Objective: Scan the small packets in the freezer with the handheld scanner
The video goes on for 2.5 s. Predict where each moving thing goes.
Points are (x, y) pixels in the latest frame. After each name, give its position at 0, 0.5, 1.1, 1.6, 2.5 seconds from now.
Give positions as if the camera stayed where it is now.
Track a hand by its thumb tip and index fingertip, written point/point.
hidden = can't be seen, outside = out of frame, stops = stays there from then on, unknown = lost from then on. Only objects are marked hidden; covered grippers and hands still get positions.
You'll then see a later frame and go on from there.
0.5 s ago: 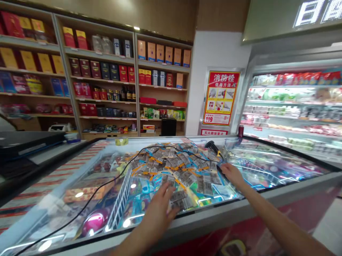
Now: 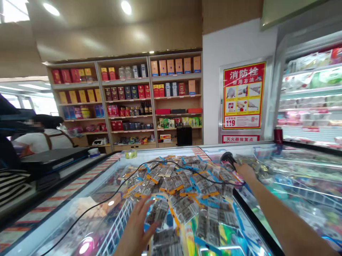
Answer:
black and yellow barcode scanner: (230, 159) (247, 152) hidden hidden hidden
left hand: (154, 219)/(155, 200) (171, 223)/(171, 207) (197, 234)/(196, 210) unknown
right hand: (236, 164)/(241, 168) (245, 162)/(241, 162) unknown

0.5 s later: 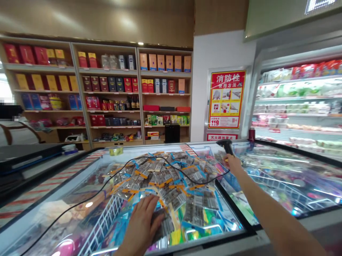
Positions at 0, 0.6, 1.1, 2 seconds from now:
black and yellow barcode scanner: (228, 148) outside hidden hidden
left hand: (160, 214)/(160, 199) (184, 219)/(184, 199) unknown

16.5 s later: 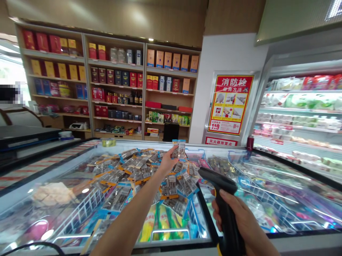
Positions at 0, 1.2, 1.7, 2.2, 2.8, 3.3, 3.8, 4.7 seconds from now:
black and yellow barcode scanner: (223, 203) hidden hidden hidden (296, 204) (228, 177) (175, 165) (177, 179)
blue-edged clear snack packet: (178, 149) (171, 151) (176, 155) (176, 157) (231, 165) hidden hidden hidden
blue-edged clear snack packet: hidden hidden hidden hidden hidden hidden (215, 182) (223, 161)
left hand: (178, 160)/(178, 147) (171, 163)/(171, 146) (177, 166)/(176, 149) (177, 168)/(176, 151) (235, 165)/(233, 161) (225, 168)/(229, 177) (176, 161)/(179, 166) (180, 167)/(185, 181)

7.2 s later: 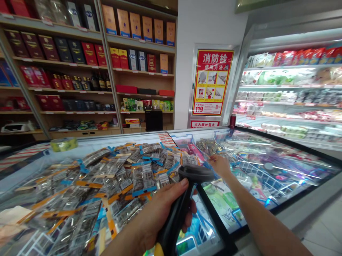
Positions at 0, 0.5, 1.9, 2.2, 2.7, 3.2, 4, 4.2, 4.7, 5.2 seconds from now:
black and yellow barcode scanner: (183, 196) (184, 195) (159, 182) (158, 180) (165, 185) (174, 192) (176, 191) (176, 191) (173, 190) (175, 188)
blue-edged clear snack packet: (207, 163) (215, 150) hidden hidden hidden hidden hidden hidden hidden hidden
orange-edged clear snack packet: hidden hidden (195, 161) (201, 161) (205, 155) (209, 148) (206, 149) stops
left hand: (187, 179)/(193, 198) (188, 179)/(194, 199) (163, 163)/(170, 178) (163, 163)/(169, 178) (168, 167)/(175, 183) (179, 173)/(186, 195) (181, 173)/(185, 192) (180, 173)/(186, 191) (177, 170)/(184, 192) (174, 168)/(185, 188)
right hand: (208, 160)/(210, 160) (215, 148)/(217, 152) (198, 157)/(198, 157) (201, 164)/(196, 159) unknown

